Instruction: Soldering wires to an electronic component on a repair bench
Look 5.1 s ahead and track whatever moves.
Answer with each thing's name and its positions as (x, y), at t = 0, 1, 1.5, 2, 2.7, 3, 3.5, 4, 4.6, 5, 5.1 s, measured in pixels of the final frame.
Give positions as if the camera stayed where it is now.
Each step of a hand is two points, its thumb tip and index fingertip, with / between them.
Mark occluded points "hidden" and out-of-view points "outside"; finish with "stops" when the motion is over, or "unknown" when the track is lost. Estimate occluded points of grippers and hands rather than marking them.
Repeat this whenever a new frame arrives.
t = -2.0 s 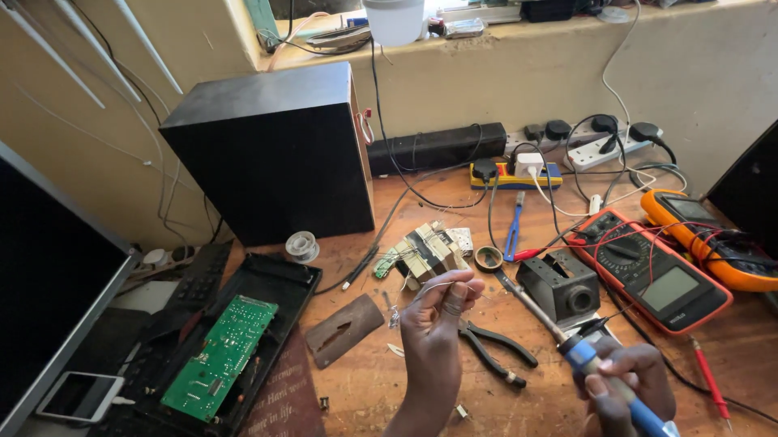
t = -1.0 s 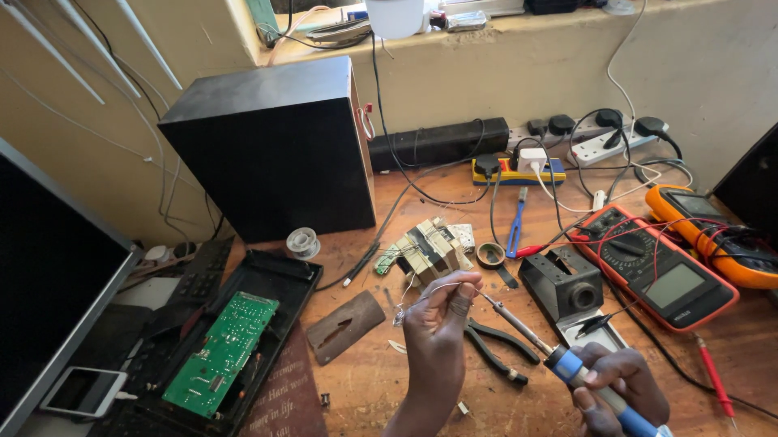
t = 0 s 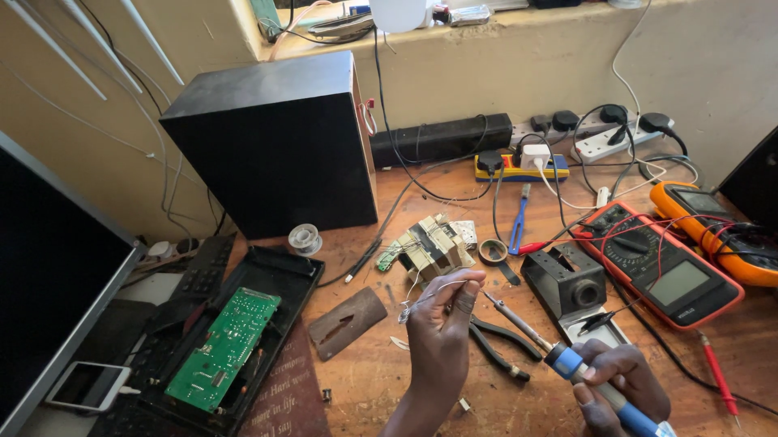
blue-handled soldering iron: (566, 362) (567, 362) (567, 362) (567, 364) (568, 360) (567, 360) (567, 361) (608, 354) (675, 342) (626, 318) (614, 326)
left hand: (473, 284)/(484, 276) (476, 285)/(487, 278) (478, 286)/(489, 279) (481, 287)/(492, 280) (479, 286)/(490, 278) (477, 285)/(489, 280) (480, 284)/(489, 279) (471, 283)/(482, 277) (472, 291)/(488, 285) (479, 297)/(496, 292) (479, 299)/(496, 298)
right hand: (580, 389)/(586, 379) (579, 386)/(587, 380) (580, 387)/(587, 383) (578, 392)/(585, 380) (575, 386)/(592, 380) (577, 386)/(593, 378) (574, 388)/(591, 378) (635, 380)/(640, 373) (682, 358)/(692, 358) (616, 334)/(603, 312) (620, 333)/(589, 339)

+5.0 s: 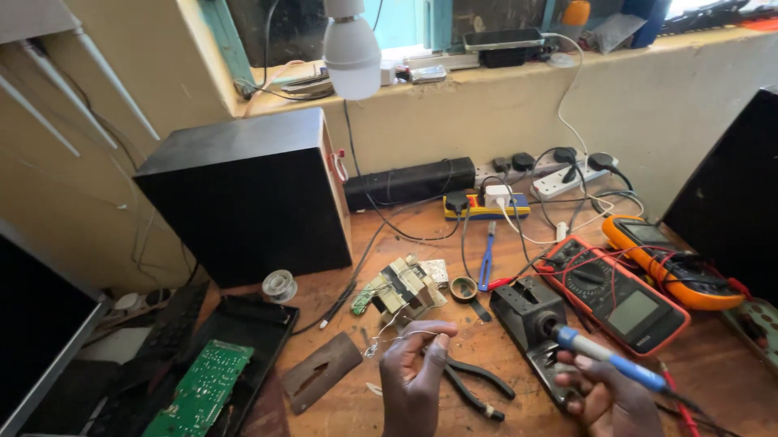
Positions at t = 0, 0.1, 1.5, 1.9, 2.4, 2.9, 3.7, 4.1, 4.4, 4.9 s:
blue-handled soldering iron: (588, 348) (579, 357) (564, 358) (564, 358) (564, 358) (564, 358) (595, 353) (643, 368) (641, 358) (548, 363)
length of solder wire: (405, 335) (403, 337) (349, 349) (349, 349) (349, 349) (349, 349) (349, 349) (381, 373) (406, 324) (408, 323)
black long-nose pliers: (459, 373) (459, 373) (442, 370) (442, 371) (456, 374) (449, 371) stops
left hand: (442, 338)/(458, 333) (442, 340)/(458, 339) (365, 379)/(349, 373) (424, 381)/(413, 385) (438, 381)/(429, 364) (421, 347)/(418, 351) (349, 371)/(368, 346) (381, 370)/(383, 364) (398, 331)/(403, 321) (401, 332)/(399, 332)
right hand: (582, 364)/(570, 343) (587, 363)/(559, 371) (457, 373)/(462, 380) (452, 378)/(455, 379) (473, 379)/(475, 375) (507, 387)/(499, 375) (608, 352)/(606, 340) (650, 351)/(624, 366) (674, 369)/(665, 354) (569, 385)/(562, 354)

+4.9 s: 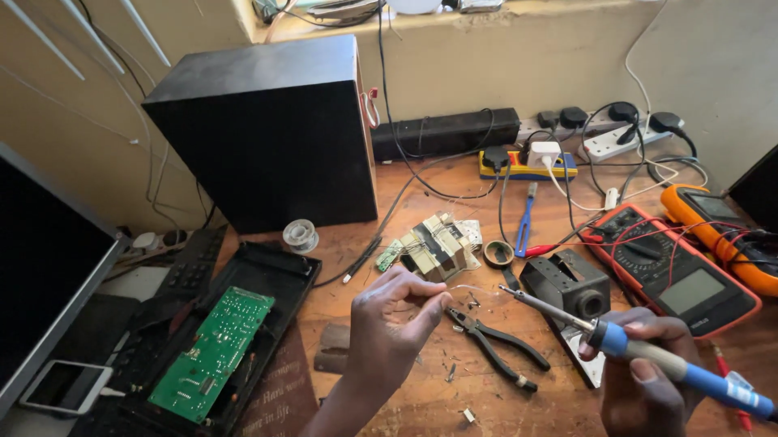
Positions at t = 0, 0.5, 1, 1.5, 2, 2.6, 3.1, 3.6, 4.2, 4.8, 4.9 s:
blue-handled soldering iron: (617, 342) (598, 340) (664, 358) (640, 346) (584, 331) (583, 333) stops
length of solder wire: (467, 288) (455, 282) (446, 279) (459, 283) (447, 284) stops
left hand: (448, 295)/(446, 295) (438, 291)/(437, 295) (425, 290)/(427, 291) (438, 293)/(438, 298) (431, 293)/(431, 298) stops
right hand: (640, 369)/(631, 333) (619, 378)/(617, 342) (657, 372)/(672, 365) (660, 363)/(660, 346) (596, 331)/(598, 326) (595, 333)/(597, 329) (594, 335)/(597, 331) (590, 341)/(598, 335) stops

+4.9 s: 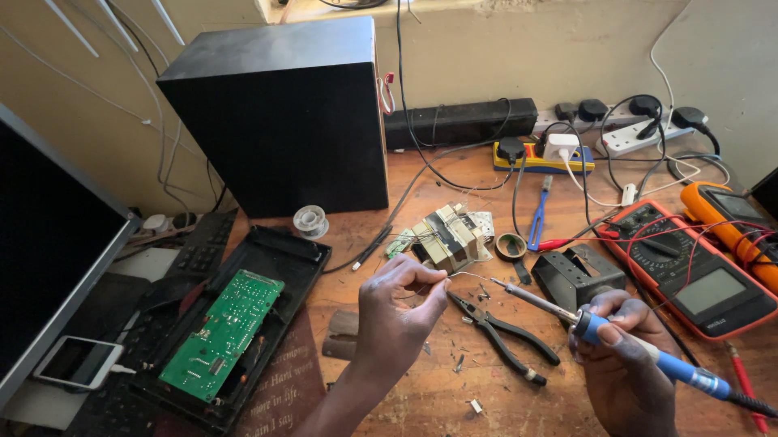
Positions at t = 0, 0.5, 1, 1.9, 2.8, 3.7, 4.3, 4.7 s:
blue-handled soldering iron: (599, 331) (599, 332) (599, 332) (592, 319) (511, 264) (518, 283) (512, 282) (508, 283)
length of solder wire: (461, 273) (461, 274) (462, 274) (453, 306) (445, 297) stops
left hand: (447, 282)/(446, 288) (447, 283)/(447, 288) (448, 284)/(449, 288) (443, 314)/(447, 305) (422, 241)/(414, 229) (417, 229)/(415, 217) stops
right hand: (606, 335)/(615, 330) (607, 334)/(616, 328) (607, 334)/(614, 329) (602, 323)/(606, 319) (513, 280)/(527, 266) (519, 298)/(534, 283) (510, 295)/(529, 284) (505, 290)/(523, 285)

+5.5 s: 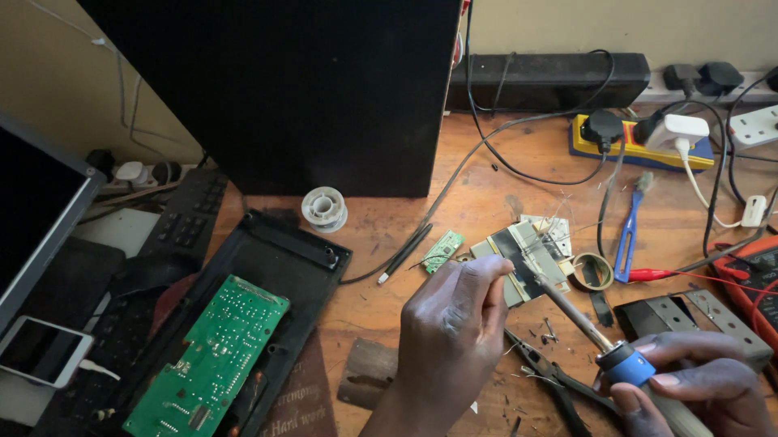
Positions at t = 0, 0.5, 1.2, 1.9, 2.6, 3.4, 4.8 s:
blue-handled soldering iron: (627, 368) (621, 369) (624, 367) (661, 389) (706, 395) (691, 388) (623, 365)
short thin wire lead: (513, 268) (514, 268) (507, 270) (497, 267) hidden hidden (513, 271)
left hand: (495, 279)/(507, 265) (496, 277)/(509, 266) (494, 277)/(503, 263) (486, 284)/(488, 266) (516, 305)/(522, 294) (516, 304)/(520, 295) (498, 277)/(510, 267)
right hand: (618, 382)/(664, 377) (612, 383)/(656, 381) (615, 383)/(662, 381) (656, 409)/(698, 403) (725, 425)/(742, 406) (692, 413)/(717, 405) (614, 384)/(651, 386)

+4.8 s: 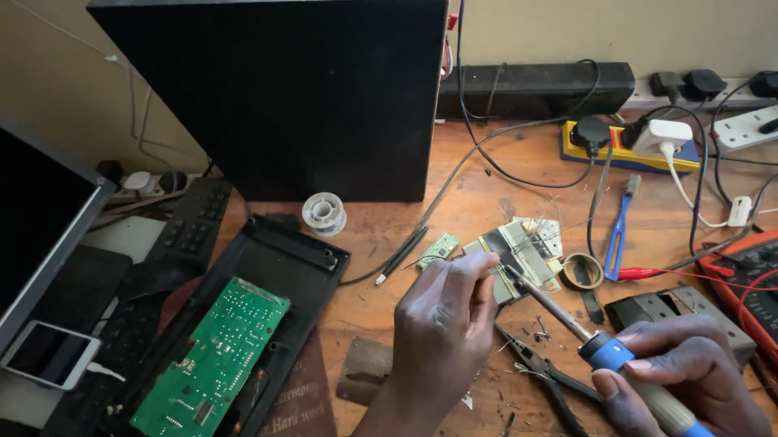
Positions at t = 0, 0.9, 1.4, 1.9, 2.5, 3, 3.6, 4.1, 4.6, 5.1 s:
blue-handled soldering iron: (608, 356) (602, 357) (616, 357) (614, 355) (605, 356) (601, 355) (598, 357) (598, 359) (613, 374) (593, 374)
short thin wire lead: (500, 266) (499, 267) (499, 268) (499, 266) (499, 266) (500, 266) (501, 267) (502, 268) (497, 276) (495, 284)
right hand: (600, 375)/(633, 375) (594, 377)/(626, 381) (606, 375)/(644, 377) (606, 374)/(639, 375) (599, 372)/(632, 375) (593, 371)/(623, 376) (588, 371)/(621, 383) (587, 372)/(621, 387) (606, 382)/(644, 393) (583, 381)/(614, 399)

